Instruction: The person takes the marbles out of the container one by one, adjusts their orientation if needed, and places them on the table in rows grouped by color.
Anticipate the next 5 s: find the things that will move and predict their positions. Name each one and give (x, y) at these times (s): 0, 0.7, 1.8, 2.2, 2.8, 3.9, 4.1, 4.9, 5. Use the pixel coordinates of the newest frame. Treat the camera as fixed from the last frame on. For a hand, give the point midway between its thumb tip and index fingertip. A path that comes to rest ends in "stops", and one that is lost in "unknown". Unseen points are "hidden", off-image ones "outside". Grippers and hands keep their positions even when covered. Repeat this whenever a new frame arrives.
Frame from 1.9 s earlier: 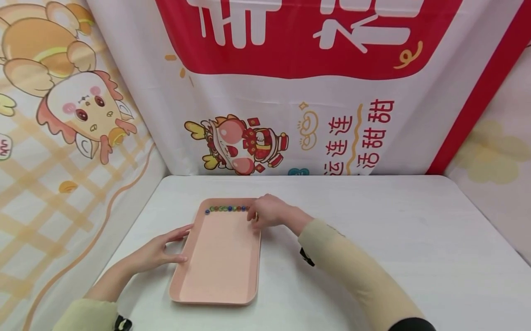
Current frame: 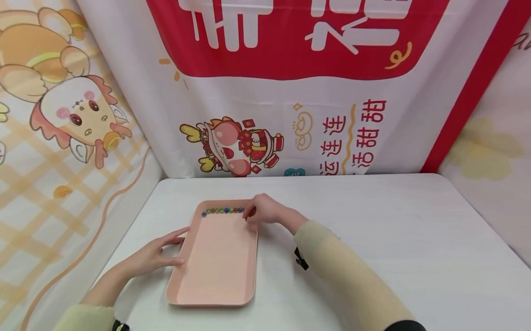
olive-brown glass marble: (246, 220) (256, 207) (282, 208) (283, 212) (284, 212) (285, 213) (285, 213) (285, 213) hidden
right hand: (241, 220) (252, 207) (277, 208) (279, 211) (280, 213) (277, 200) (273, 199) (246, 210) (245, 212)

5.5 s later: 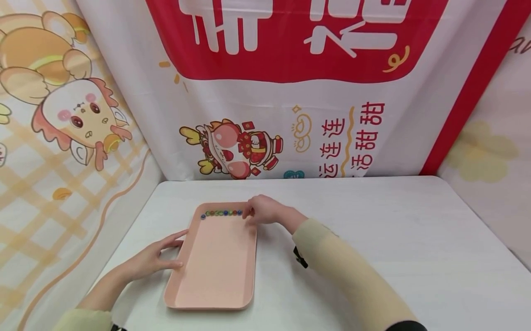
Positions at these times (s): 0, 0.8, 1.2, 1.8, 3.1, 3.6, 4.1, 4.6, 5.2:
amber-brown glass marble: hidden hidden hidden (248, 218) (264, 216) (284, 219) (299, 217) (302, 211) (292, 214)
right hand: (242, 221) (244, 223) (244, 226) (243, 221) (259, 216) (278, 220) (295, 217) (297, 212) (288, 214)

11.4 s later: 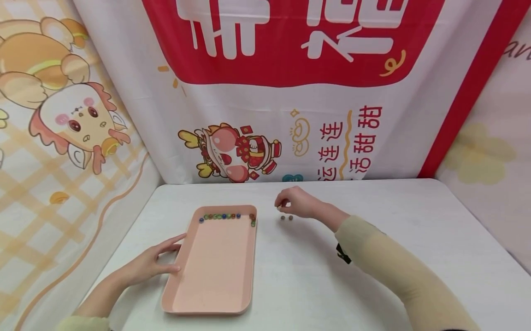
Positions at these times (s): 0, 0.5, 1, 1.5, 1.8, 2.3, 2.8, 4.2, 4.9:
brownish glass marble: (278, 208) (296, 210) (300, 217) stops
right hand: (272, 210) (291, 211) (295, 217) (294, 218) (294, 218) (287, 208) (256, 209) (241, 218) (241, 221)

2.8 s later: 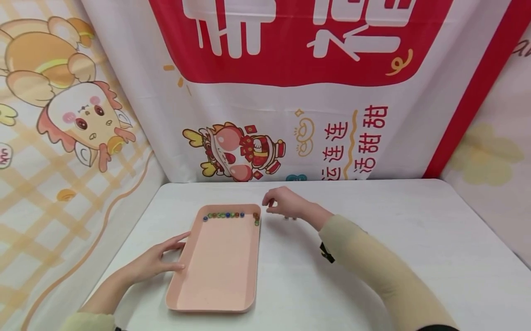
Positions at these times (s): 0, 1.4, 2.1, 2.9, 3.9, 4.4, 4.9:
right hand: (260, 209) (245, 218) (245, 220) (246, 221) (245, 224) (244, 220) (256, 210)

